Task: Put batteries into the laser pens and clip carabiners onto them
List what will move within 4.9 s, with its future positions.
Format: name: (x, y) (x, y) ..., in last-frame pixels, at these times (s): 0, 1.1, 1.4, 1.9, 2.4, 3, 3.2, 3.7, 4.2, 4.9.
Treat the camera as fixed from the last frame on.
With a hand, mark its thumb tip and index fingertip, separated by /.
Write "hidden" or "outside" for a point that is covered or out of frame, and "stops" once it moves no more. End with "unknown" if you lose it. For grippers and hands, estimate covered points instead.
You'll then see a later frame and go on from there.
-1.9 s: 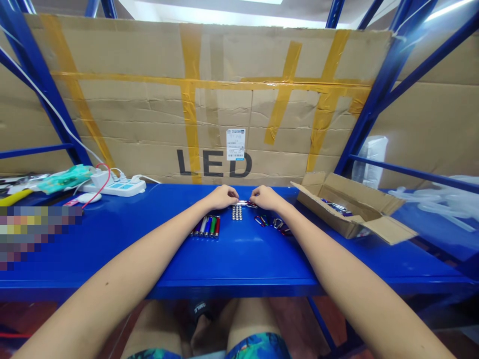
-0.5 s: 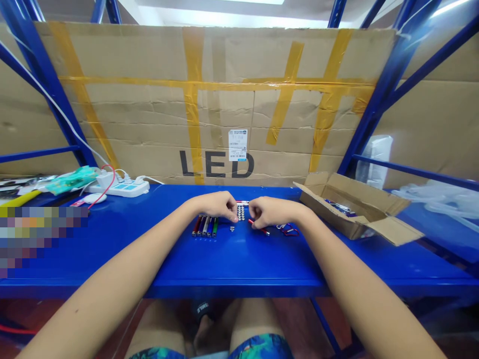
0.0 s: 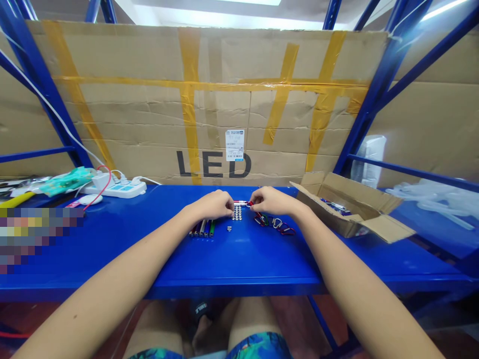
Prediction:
red laser pen: (257, 212) (255, 213) (254, 217) (252, 216) (249, 202) (249, 200) (250, 202) stops
left hand: (231, 214)/(232, 215) (227, 213)/(230, 217) (226, 213)/(231, 214) (223, 215)/(227, 217) (237, 194)/(239, 194) (235, 195)/(240, 196) (229, 209)/(233, 211) (226, 215)/(231, 219) (235, 200)/(238, 201) (229, 211)/(230, 214)
right hand: (254, 209)/(251, 209) (251, 210)/(251, 212) (246, 210)/(247, 214) (246, 208)/(247, 212) (245, 196)/(241, 197) (247, 199)/(245, 199) (249, 201)/(246, 201) stops

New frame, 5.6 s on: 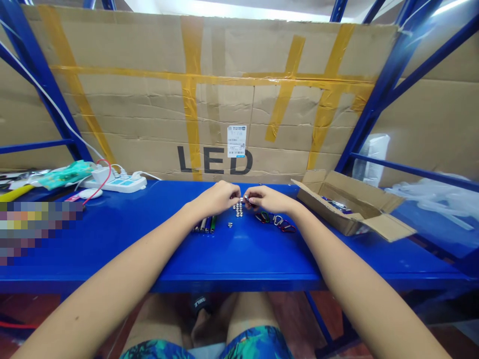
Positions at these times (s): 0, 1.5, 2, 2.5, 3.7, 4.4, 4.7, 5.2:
red laser pen: (250, 204) (247, 195) (247, 190) (246, 192) (247, 192) (258, 184) (266, 178) (256, 185)
small silver end cap: (230, 224) (239, 191) (240, 188) (240, 191) (241, 191) (247, 185) (261, 175) (249, 184)
left hand: (237, 200)/(238, 203) (237, 194)/(239, 194) (240, 188)/(240, 193) (242, 191)/(242, 195) (242, 193)/(241, 196) (247, 185)/(245, 189) (256, 216)/(260, 215) (254, 209)/(255, 216)
right hand: (248, 201)/(245, 204) (242, 199)/(245, 194) (245, 194)/(244, 191) (244, 192)/(243, 197) (247, 194)/(250, 195) (251, 188)/(249, 186) (261, 172)/(265, 182) (250, 184)/(254, 191)

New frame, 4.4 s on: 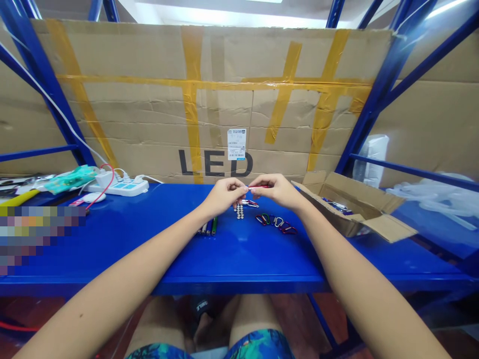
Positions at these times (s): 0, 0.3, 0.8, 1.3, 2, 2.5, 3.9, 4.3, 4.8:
red laser pen: (258, 186) (267, 180) (256, 187) (237, 176) (233, 183) (236, 187) (233, 184) (244, 191) (247, 192)
small silver end cap: (248, 187) (261, 177) (249, 186) (229, 173) (237, 181) (243, 186) (243, 185) hidden hidden
blue carabiner: (260, 220) (261, 220) (259, 223) (259, 223) (251, 210) (253, 192) (255, 185) hidden hidden
left hand: (247, 187)/(246, 191) (257, 217)/(261, 217) (254, 211)/(256, 218) (234, 174)/(232, 173) (234, 178)/(237, 172) (247, 190)/(246, 193) (237, 186)/(238, 182) (248, 192)/(248, 192) (213, 158)/(238, 169)
right hand: (252, 190)/(250, 188) (262, 174)/(265, 184) (250, 186)/(255, 193) (251, 181)/(256, 191) (253, 214)/(254, 217) (251, 190)/(257, 192) (256, 183)/(258, 187) (247, 197)/(250, 203) (252, 195)/(249, 200)

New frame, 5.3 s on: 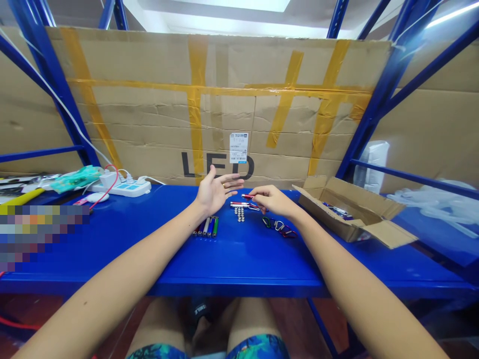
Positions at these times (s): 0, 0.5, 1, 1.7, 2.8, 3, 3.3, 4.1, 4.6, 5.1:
red laser pen: (249, 196) (249, 196) (248, 196) (248, 195) (249, 197) (248, 197) (246, 197) (244, 195) stops
left hand: (216, 163)/(241, 176) (216, 164)/(241, 178) (216, 164)/(241, 178) (217, 165)/(242, 180) (216, 165)/(243, 179) (217, 165)/(243, 180) (217, 165)/(243, 180) (239, 195)/(243, 195) stops
right hand: (254, 198)/(247, 202) (254, 198)/(247, 201) (252, 198)/(248, 202) (252, 198)/(249, 202) (249, 198)/(250, 204) (250, 199)/(250, 205) (250, 200)/(250, 205) (255, 199)/(253, 195) (257, 195)/(258, 193) (259, 198)/(255, 198)

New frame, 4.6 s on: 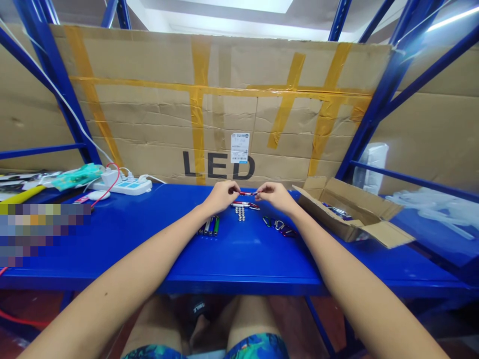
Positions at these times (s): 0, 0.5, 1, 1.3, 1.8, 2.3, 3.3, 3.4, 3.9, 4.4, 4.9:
green laser pen: (216, 226) (216, 226) (216, 226) (216, 226) (216, 226) (216, 226) (243, 236) (253, 239) (258, 236) (259, 228) (258, 212)
blue carabiner: (258, 194) (259, 197) (256, 202) (256, 203) (256, 203) (255, 204) (255, 204) (255, 204) hidden hidden hidden
left hand: (236, 194)/(241, 195) (236, 193)/(241, 195) (235, 198)/(240, 199) (234, 200)/(240, 201) (240, 201)/(244, 201) (231, 201)/(233, 204) (228, 223)/(230, 224) (232, 223)/(233, 224) (241, 217)/(241, 219) (235, 217)/(237, 220) (232, 219)/(233, 221)
right hand: (258, 195)/(259, 193) (260, 198)/(256, 198) (258, 202)/(254, 203) (258, 204)/(254, 205) (258, 204)/(254, 205) (258, 198)/(253, 202) (243, 243)/(244, 236) (253, 243)/(251, 232) (257, 242)/(254, 234) (259, 231)/(257, 228) (251, 207)/(249, 206)

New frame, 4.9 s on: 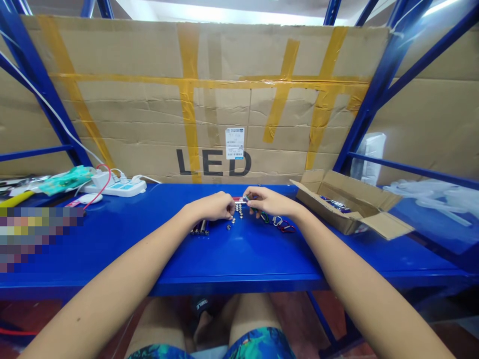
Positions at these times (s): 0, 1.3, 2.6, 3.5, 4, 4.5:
green laser pen: (254, 208) (253, 203) (250, 200) stops
silver button battery: (233, 220) (233, 220) (233, 220) (233, 220) (232, 222) (243, 196)
left hand: (229, 216)/(230, 219) (232, 216)/(239, 220) (243, 195)/(247, 196) (235, 205)/(237, 208) (232, 222)/(233, 224) (241, 196)/(244, 197)

